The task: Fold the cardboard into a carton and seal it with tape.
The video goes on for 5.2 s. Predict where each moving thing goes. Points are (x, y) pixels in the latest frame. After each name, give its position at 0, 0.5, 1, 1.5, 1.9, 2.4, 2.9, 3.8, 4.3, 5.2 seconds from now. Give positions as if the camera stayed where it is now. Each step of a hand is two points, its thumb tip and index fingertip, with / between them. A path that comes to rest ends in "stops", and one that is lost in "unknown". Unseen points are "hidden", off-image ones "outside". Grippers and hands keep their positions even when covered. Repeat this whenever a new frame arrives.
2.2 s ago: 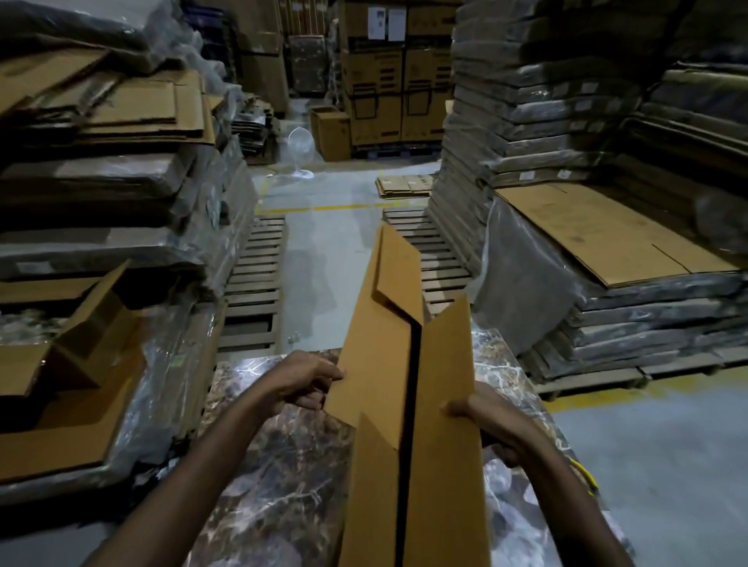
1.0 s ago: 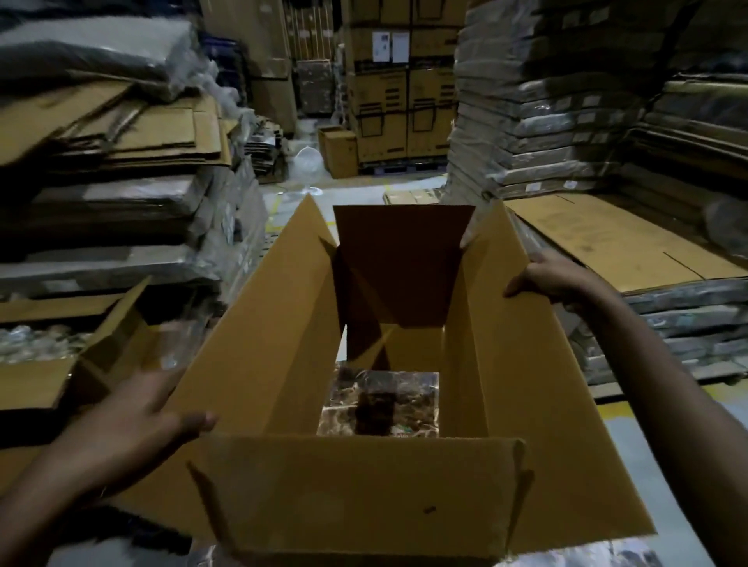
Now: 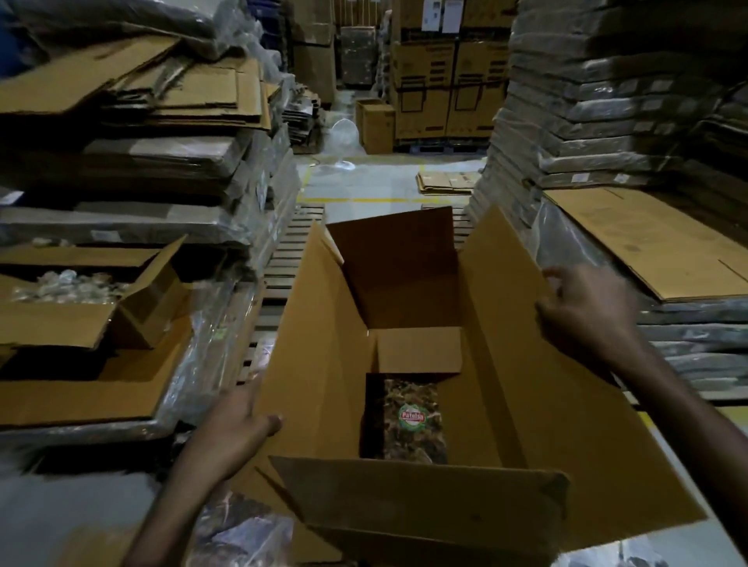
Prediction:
brown cardboard carton: (415, 397) (438, 420) (408, 415) (405, 422) (408, 419) (403, 432) (407, 423) (419, 433) (406, 438) (405, 440)
left hand: (282, 411)/(283, 389) (326, 420)/(330, 400) (274, 448)/(259, 386) (348, 496)/(310, 466) (369, 485)/(349, 479) (383, 470)/(360, 444) (316, 433)/(261, 391) (415, 450)/(395, 406) (404, 442)/(394, 405) (432, 431)/(422, 388)
right hand: (548, 294)/(544, 272) (533, 352)/(534, 334) (513, 368)/(511, 335) (527, 539)/(518, 430) (444, 484)/(441, 437) (415, 274)/(421, 242) (397, 349)/(397, 313) (447, 294)/(451, 271) (425, 381)/(437, 349) (455, 398)/(461, 380)

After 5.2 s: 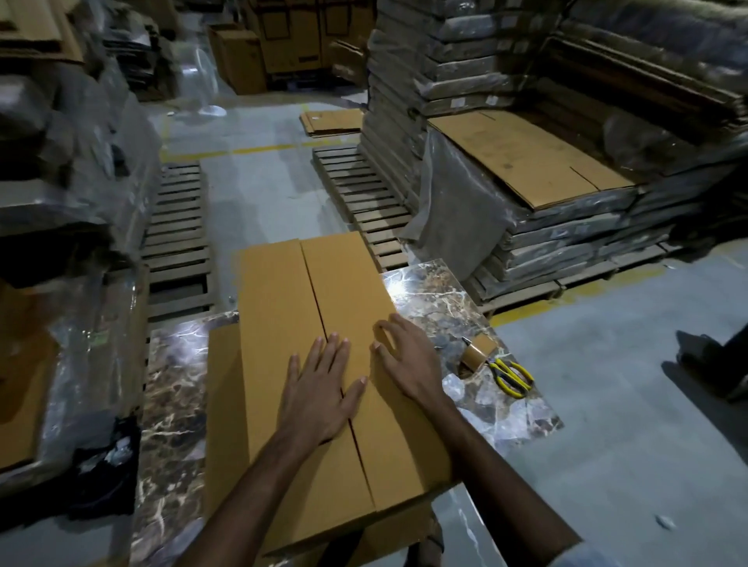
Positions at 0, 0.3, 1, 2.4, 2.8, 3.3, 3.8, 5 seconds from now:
brown cardboard carton: (339, 392) (312, 395) (267, 416) (332, 389) stops
brown packing tape roll: (477, 352) (486, 347) (479, 350) (323, 389) (328, 404) (352, 381) (356, 374) (333, 372)
yellow-handled pliers: (505, 373) (536, 353) (512, 366) (335, 332) (384, 278) (442, 404) stops
left hand: (362, 377)/(344, 338) (393, 342)/(375, 314) (427, 314)/(417, 305) (317, 339)/(325, 348) (317, 350)/(317, 370) (337, 329)/(336, 356) (346, 338)/(340, 354) (339, 340)/(339, 342)
right hand: (378, 339)/(381, 320) (492, 348)/(497, 338) (488, 366)/(499, 366) (344, 340)/(335, 328) (373, 282)/(374, 276) (429, 381)/(430, 387) (388, 310)/(387, 296) (327, 332)/(327, 338)

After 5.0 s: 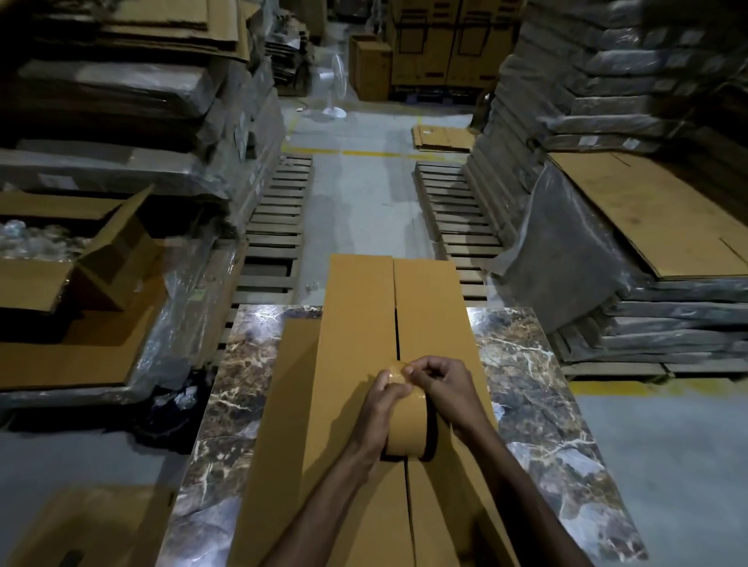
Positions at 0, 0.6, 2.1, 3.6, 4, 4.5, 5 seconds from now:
brown packing tape roll: (407, 420) (413, 382) (408, 305) (405, 314) (412, 341) (421, 402) (408, 465)
left hand: (417, 382)/(416, 384) (413, 369)/(419, 381) (411, 296)/(411, 311) (403, 291)/(411, 311) (405, 309)/(417, 331) (416, 361)/(409, 413) (408, 433)/(406, 470)
right hand: (405, 367)/(403, 373) (400, 336)/(401, 347) (387, 246)/(392, 253) (382, 268)/(369, 250) (383, 281)/(372, 261) (386, 329)/(375, 301) (378, 361)/(366, 329)

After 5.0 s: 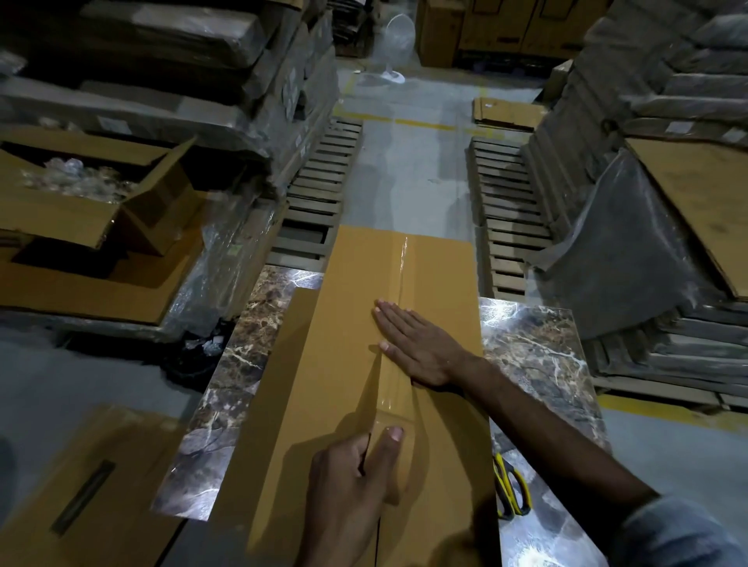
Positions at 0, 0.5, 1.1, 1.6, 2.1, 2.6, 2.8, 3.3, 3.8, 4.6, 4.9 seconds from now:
brown cardboard carton: (386, 397) (386, 397) (386, 397) (386, 397) (386, 397) (386, 397) (386, 397) (379, 379) (376, 388) (390, 414) (390, 414)
brown packing tape roll: (392, 458) (388, 468) outside outside outside outside outside outside outside outside outside
left hand: (396, 426)/(390, 462) (394, 450)/(400, 459) (376, 565)/outside outside outside outside outside outside outside outside outside
right hand: (384, 343)/(378, 307) (381, 351)/(381, 313) (382, 370)/(382, 333) (378, 381)/(381, 339) (367, 457)/(376, 400) outside/(366, 508) outside/(367, 534) outside outside outside outside

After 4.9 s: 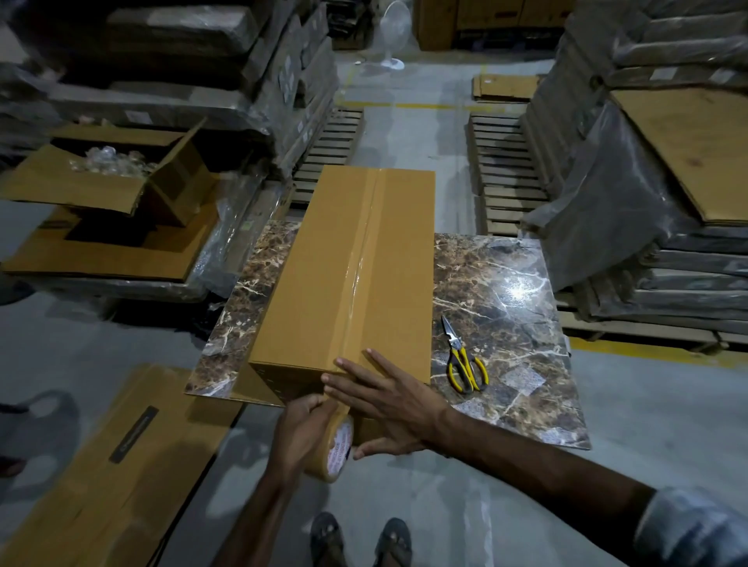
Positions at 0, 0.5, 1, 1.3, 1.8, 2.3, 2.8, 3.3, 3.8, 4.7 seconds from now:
brown packing tape roll: (332, 444) (341, 442) (335, 434) (337, 435) (332, 441) (328, 442) (326, 458) (310, 495) (357, 476) (308, 503)
yellow-handled pliers: (462, 361) (462, 361) (464, 357) (459, 384) (447, 474) (386, 426) (389, 420) (457, 471) (483, 397) (468, 406)
left hand: (332, 400)/(339, 412) (333, 408)/(341, 417) (334, 400)/(337, 417) (339, 400)/(341, 414) (332, 404)/(339, 410) (328, 405)/(334, 407) (331, 427)/(335, 427) (325, 459)/(319, 471) (365, 441)/(366, 454) (313, 466)/(317, 475)
right hand: (360, 452)/(333, 378) (485, 364)/(487, 361) (456, 369)/(477, 374) (460, 401)/(463, 412) (444, 513)/(452, 477) (383, 446)/(389, 432) (390, 437)/(398, 426) (458, 477)/(478, 488) (485, 410)/(493, 399) (327, 373)/(339, 362)

